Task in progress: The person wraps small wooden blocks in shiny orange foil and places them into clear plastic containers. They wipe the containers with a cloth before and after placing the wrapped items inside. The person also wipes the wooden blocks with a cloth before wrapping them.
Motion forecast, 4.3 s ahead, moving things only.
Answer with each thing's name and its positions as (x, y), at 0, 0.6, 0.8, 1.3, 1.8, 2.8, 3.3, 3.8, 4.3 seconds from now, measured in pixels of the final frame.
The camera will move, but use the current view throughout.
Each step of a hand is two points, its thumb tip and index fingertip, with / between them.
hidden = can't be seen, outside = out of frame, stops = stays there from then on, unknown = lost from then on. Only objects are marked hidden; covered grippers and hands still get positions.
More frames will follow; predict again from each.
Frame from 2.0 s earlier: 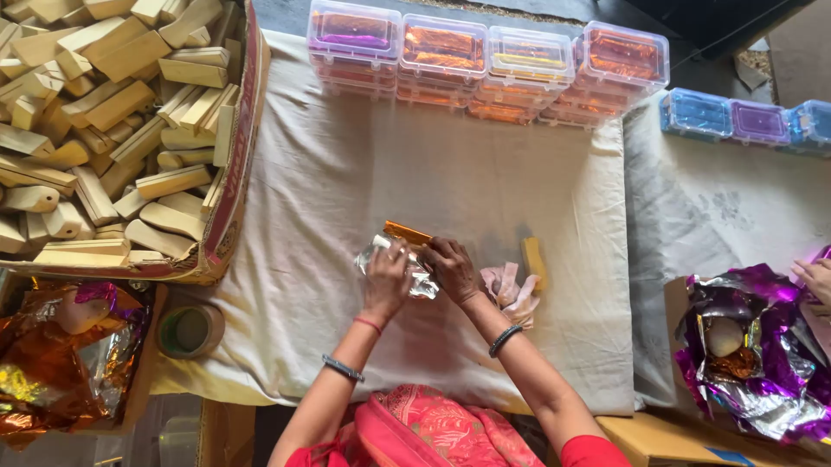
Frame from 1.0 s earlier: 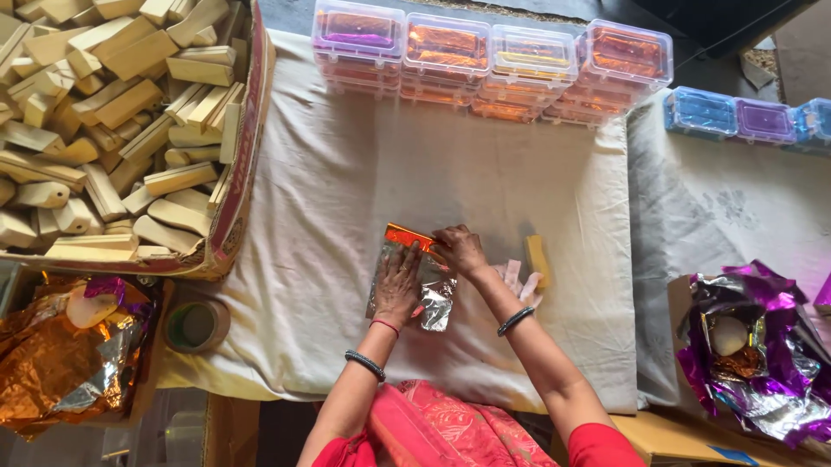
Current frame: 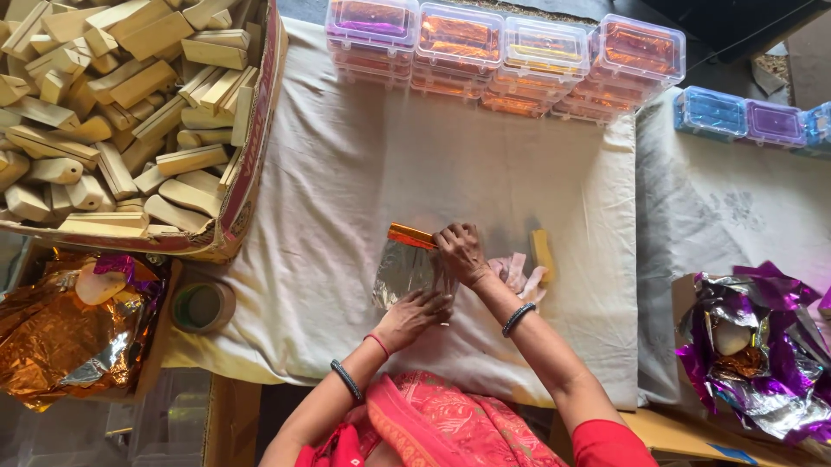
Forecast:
left hand: (432, 321)/(452, 311) (406, 242)/(418, 251) (410, 237)/(416, 245) (410, 245)/(415, 247) (448, 329)/(449, 299) (445, 338)/(448, 298) (444, 339)/(444, 305) (443, 340)/(448, 298) (443, 335)/(444, 304)
right hand: (432, 250)/(436, 239) (436, 251)/(436, 242) (433, 254)/(432, 244) (430, 258)/(428, 242) (438, 245)/(437, 227) (432, 252)/(434, 232) (423, 271)/(424, 253) (427, 261)/(430, 248) (422, 274)/(426, 264)

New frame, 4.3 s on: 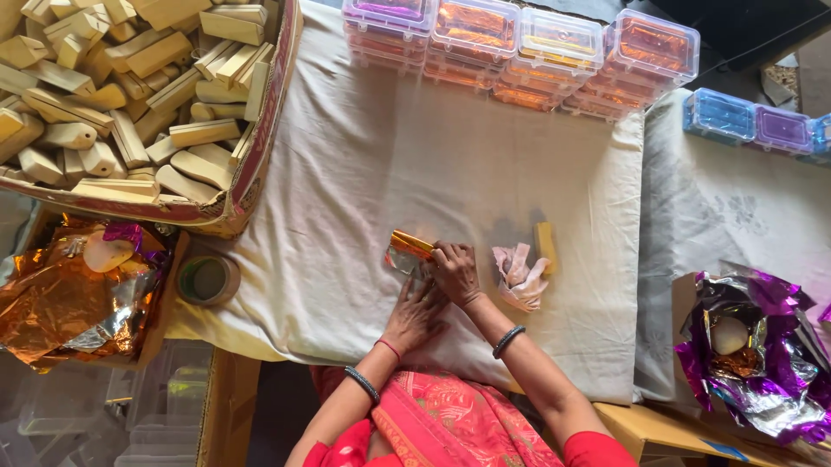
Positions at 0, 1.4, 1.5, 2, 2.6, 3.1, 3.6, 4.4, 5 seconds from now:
orange foil wrapped around a wooden block: (414, 250) (477, 178) (479, 172) (489, 188) stops
small wooden block: (545, 248) (545, 248) (545, 248) (545, 233) (463, 222) (470, 235) stops
orange and silver foil sheet: hidden hidden hidden hidden hidden (44, 319) (68, 303) (50, 306) (280, 232)
pink cloth: (521, 276) (521, 276) (521, 276) (521, 276) (521, 276) (492, 309) (492, 301) (493, 303) (492, 309)
left hand: (446, 325)/(449, 294) (443, 322)/(446, 294) (441, 321)/(445, 293) (443, 320)/(446, 293) (419, 335)/(425, 309) (115, 321)/(105, 310) (17, 322)/(2, 323) outside (255, 247)/(263, 233)
right hand: (429, 262)/(434, 253) (482, 191)/(484, 177) (485, 187)/(487, 175) (529, 247)/(546, 223) (473, 236)/(468, 214) (500, 280)/(517, 273) (507, 282)/(517, 278) (510, 284)/(519, 278) (495, 289)/(518, 276)

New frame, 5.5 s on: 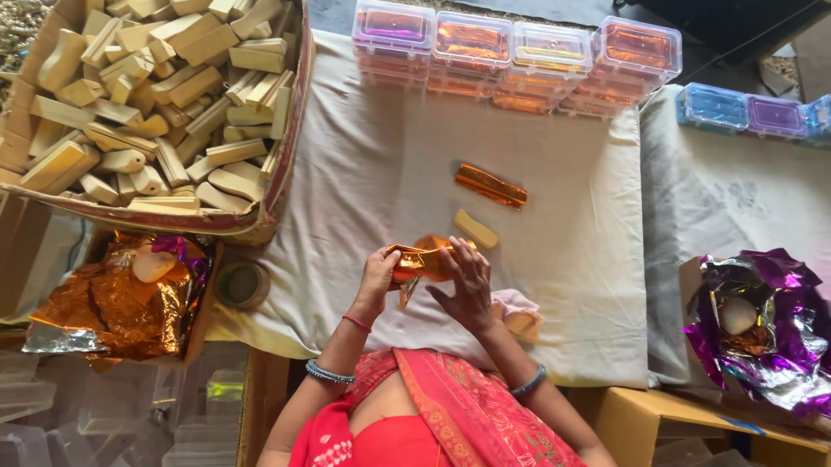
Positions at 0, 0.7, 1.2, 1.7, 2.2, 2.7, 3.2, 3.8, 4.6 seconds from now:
small wooden block: (475, 228) (475, 228) (475, 228) (475, 228) (475, 228) (475, 228) (472, 230) (515, 235) (512, 228)
orange and silver foil sheet: (422, 263) (441, 242) (424, 264) (436, 260) (434, 269) (430, 268) (433, 260) (426, 256) (439, 257)
left hand: (397, 252)/(407, 250) (411, 278)/(412, 275) (380, 265)/(379, 266) (371, 264)/(349, 259) (424, 277)/(387, 260) (452, 285)/(439, 253) (447, 305)/(452, 260) (448, 306)/(449, 260) (464, 311)/(467, 273)
right hand: (430, 287)/(443, 247) (465, 241)/(457, 245) (468, 254)/(468, 256) (472, 277)/(471, 278) (450, 308)/(453, 300) (440, 313)/(434, 316) (476, 252)/(483, 224) (452, 232)/(464, 212) (510, 240)/(524, 223)

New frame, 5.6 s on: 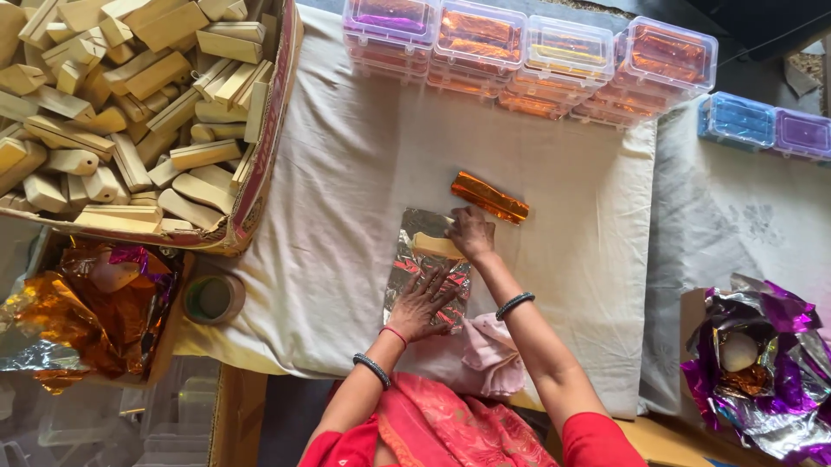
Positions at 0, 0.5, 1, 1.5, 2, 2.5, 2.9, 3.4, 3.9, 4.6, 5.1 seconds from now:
left hand: (451, 325)/(458, 287) (448, 330)/(456, 292) (415, 233)/(413, 217) (391, 252)/(394, 250) (425, 279)/(436, 257) (415, 284)/(428, 263) (412, 285)/(428, 262) (412, 289)/(425, 264) (421, 306)/(442, 284) (415, 251)/(428, 253) (446, 316)/(444, 297)
right hand: (446, 233)/(453, 213) (452, 250)/(449, 247) (449, 264)/(443, 247) (443, 277)/(440, 250) (448, 271)/(446, 255) (462, 250)/(469, 240) (469, 264)/(477, 257) (451, 259)/(457, 247) (450, 260)/(456, 246) (454, 256)/(460, 245) (448, 259)/(458, 245)

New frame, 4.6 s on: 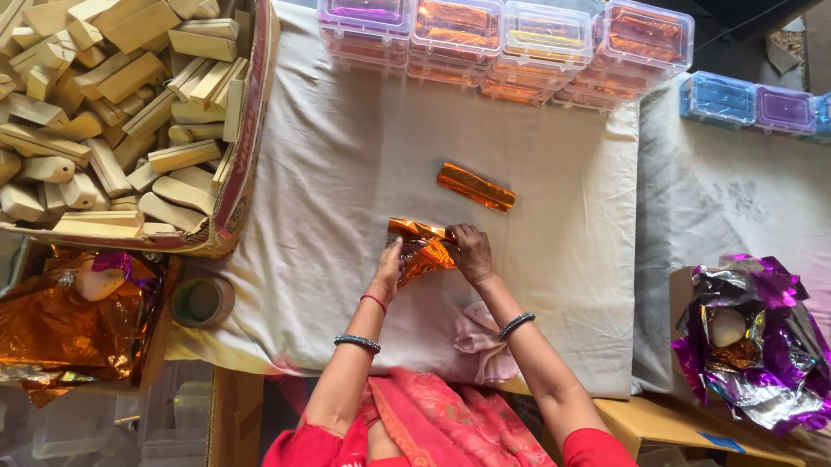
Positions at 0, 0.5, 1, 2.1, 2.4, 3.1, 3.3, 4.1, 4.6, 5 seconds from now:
left hand: (403, 239)/(417, 241) (437, 302)/(434, 284) (435, 273)/(424, 243) (439, 313)/(440, 285) (438, 320)/(441, 286) (441, 313)/(443, 277) (438, 313)/(443, 278) stops

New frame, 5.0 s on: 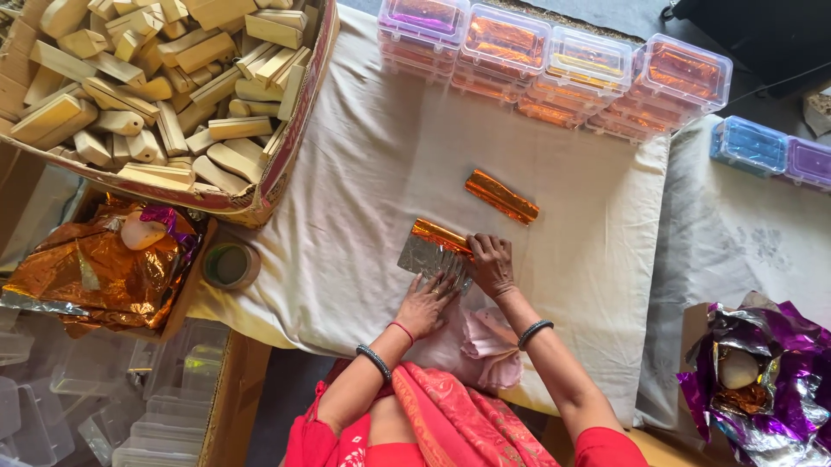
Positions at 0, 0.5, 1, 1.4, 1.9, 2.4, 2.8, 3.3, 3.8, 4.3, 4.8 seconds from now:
orange and silver foil sheet: (436, 249) (442, 250) (434, 249) (431, 251) (430, 245) (425, 255) (422, 259) (424, 265) (478, 211) stops
pink cloth: (492, 348) (492, 348) (492, 348) (492, 348) (492, 348) (492, 348) (492, 348) (492, 348) (492, 348) (492, 348) (516, 351)
left hand: (447, 322)/(459, 288) (446, 323)/(459, 288) (446, 321)/(458, 286) (447, 320)/(459, 287) (448, 320)/(457, 287) (440, 320)/(452, 288) (437, 321)/(449, 291) (423, 328)/(436, 303) (422, 332)/(434, 305) (420, 334)/(432, 306) (418, 332)/(426, 304)
right hand: (459, 256)/(468, 236) (488, 263)/(481, 237) (461, 253)/(461, 239) (455, 262)/(455, 255) (450, 260)/(455, 244) (443, 268)/(443, 260) (443, 274)/(440, 259) (439, 284)/(442, 260) (488, 225)/(488, 212) (490, 232)/(497, 213) (504, 343)/(500, 330)

